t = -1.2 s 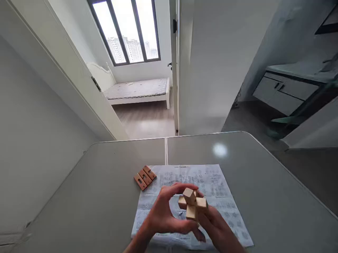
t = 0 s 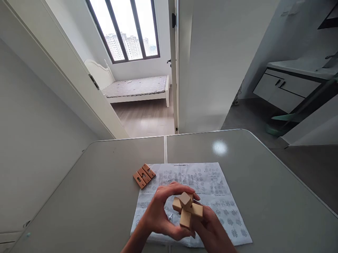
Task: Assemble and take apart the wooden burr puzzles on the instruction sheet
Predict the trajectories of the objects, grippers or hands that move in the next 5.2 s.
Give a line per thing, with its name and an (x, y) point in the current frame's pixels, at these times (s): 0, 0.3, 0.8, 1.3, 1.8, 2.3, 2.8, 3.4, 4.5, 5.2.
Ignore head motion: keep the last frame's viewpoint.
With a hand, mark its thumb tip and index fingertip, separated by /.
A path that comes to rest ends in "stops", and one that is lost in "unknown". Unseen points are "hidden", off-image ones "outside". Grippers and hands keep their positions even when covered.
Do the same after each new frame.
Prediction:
light wooden burr puzzle: (187, 209) (191, 203) (189, 199) (182, 190) (177, 187) (161, 182) (173, 190) (179, 199) (184, 210) (175, 198)
left hand: (202, 230)/(207, 192) (202, 214)/(206, 184) (204, 211)/(201, 182) (199, 199)/(195, 178) (186, 184)/(189, 177) (165, 176)/(174, 172) (183, 186)/(188, 182) (193, 205)/(190, 188) (192, 221)/(195, 196) (176, 199)/(181, 183)
right hand: (199, 208)/(191, 211) (201, 200)/(193, 198) (201, 199)/(194, 196) (195, 197)/(196, 185) (188, 193)/(193, 178) (193, 201)/(192, 186) (189, 199)/(191, 187) (196, 197)/(192, 196) (204, 195)/(201, 201) (200, 207)/(197, 197)

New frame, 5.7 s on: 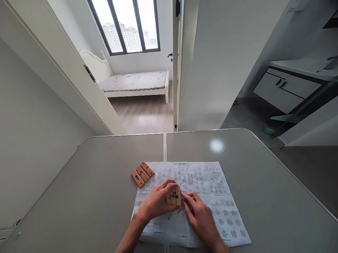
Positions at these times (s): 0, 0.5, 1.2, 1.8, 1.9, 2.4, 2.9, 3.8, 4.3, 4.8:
light wooden burr puzzle: (174, 197) (141, 196) (134, 189) stops
left hand: (188, 201)/(191, 184) (159, 195)/(153, 183) (149, 181)/(140, 174) (136, 169)/(139, 166) (135, 170)/(138, 168) (137, 171)/(138, 169) (138, 170)/(139, 169) (140, 170)/(138, 168) (152, 176)/(148, 168) (146, 171)/(146, 166)
right hand: (198, 198)/(191, 190) (196, 198)/(192, 200) (196, 197)/(192, 199) (188, 179)/(185, 181) (187, 180)/(185, 182) stops

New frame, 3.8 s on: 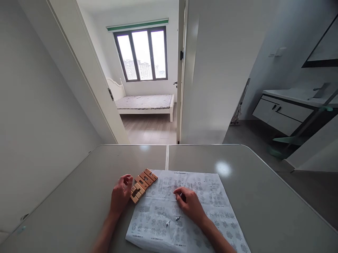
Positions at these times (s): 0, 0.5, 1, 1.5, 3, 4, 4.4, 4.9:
left hand: (144, 175)/(142, 174) (155, 182)/(152, 174) (149, 177)/(150, 173) (145, 177)/(148, 174) (148, 176)/(149, 174) (158, 186)/(155, 172) (161, 181)/(159, 170) (166, 180)/(162, 169)

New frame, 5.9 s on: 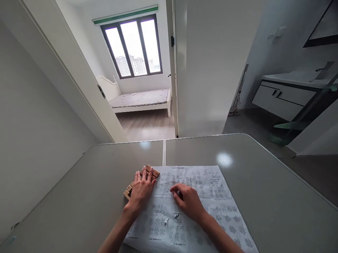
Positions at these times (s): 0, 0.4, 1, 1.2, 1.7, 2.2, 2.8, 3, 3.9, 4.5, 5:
flat brown slotted puzzle piece: hidden hidden (141, 181) (142, 182) (145, 185) (157, 184) (162, 191) (163, 191) (163, 187) (167, 189) (162, 181)
flat brown slotted puzzle piece: (147, 174) (148, 174) (150, 176) (152, 176) (155, 178) (167, 181) (167, 185) stops
flat brown notched puzzle piece: (154, 171) (155, 172) (157, 172) (161, 173) (165, 176) (177, 184) (178, 184) (178, 183) (180, 181) (183, 182) (177, 180)
left hand: (165, 176)/(163, 166) (168, 176)/(162, 165) (177, 177)/(165, 165) (179, 178)/(168, 166) (179, 183)/(173, 169) (189, 197)/(189, 176) (181, 194)/(178, 170) (180, 193)/(177, 170) (177, 189)/(177, 178) (178, 189)/(180, 181) (172, 180)/(177, 180)
right hand: (186, 188)/(182, 190) (186, 189)/(182, 191) (186, 189)/(182, 191) (186, 189)/(182, 191) (186, 188)/(182, 191) (192, 179)/(188, 181) (190, 184)/(189, 178) (190, 184)/(190, 178) (193, 182)/(194, 179) (194, 182)/(196, 181) (191, 179)/(194, 177)

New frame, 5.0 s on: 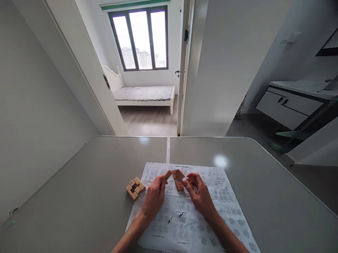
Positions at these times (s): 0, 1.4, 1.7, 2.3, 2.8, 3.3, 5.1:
flat brown slotted puzzle piece: (166, 176) (170, 176) (172, 176) (174, 175) (174, 176) (175, 175) hidden
flat brown notched puzzle piece: (181, 177) (175, 182) (176, 182) (177, 182) (177, 183) (178, 182) (179, 186)
left hand: (176, 176)/(180, 177) (180, 182)/(183, 167) (181, 183)/(185, 169) stops
right hand: (196, 177)/(198, 176) (192, 183)/(192, 181) (191, 184)/(192, 181) (191, 184)/(192, 181) (191, 184)/(193, 182) (190, 186)/(189, 182) (190, 187)/(188, 185)

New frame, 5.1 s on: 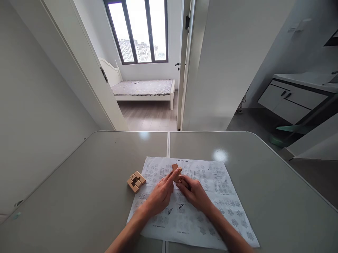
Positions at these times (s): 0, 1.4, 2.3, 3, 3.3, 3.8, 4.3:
flat brown slotted puzzle piece: hidden (169, 168) (169, 171) (171, 176) (171, 177) (173, 181) (173, 185)
flat brown slotted puzzle piece: (175, 168) (175, 168) (169, 181) (169, 187) (171, 185) (172, 189) (175, 192)
flat brown notched puzzle piece: (178, 179) (172, 176) (180, 171) (194, 172) (194, 170) (184, 180) (182, 185)
right hand: (189, 180)/(187, 179) (191, 179)/(189, 174) (196, 170)/(195, 171) (205, 165)/(203, 166) (206, 164)/(201, 167) (199, 172)/(195, 174) (196, 176)/(192, 179)

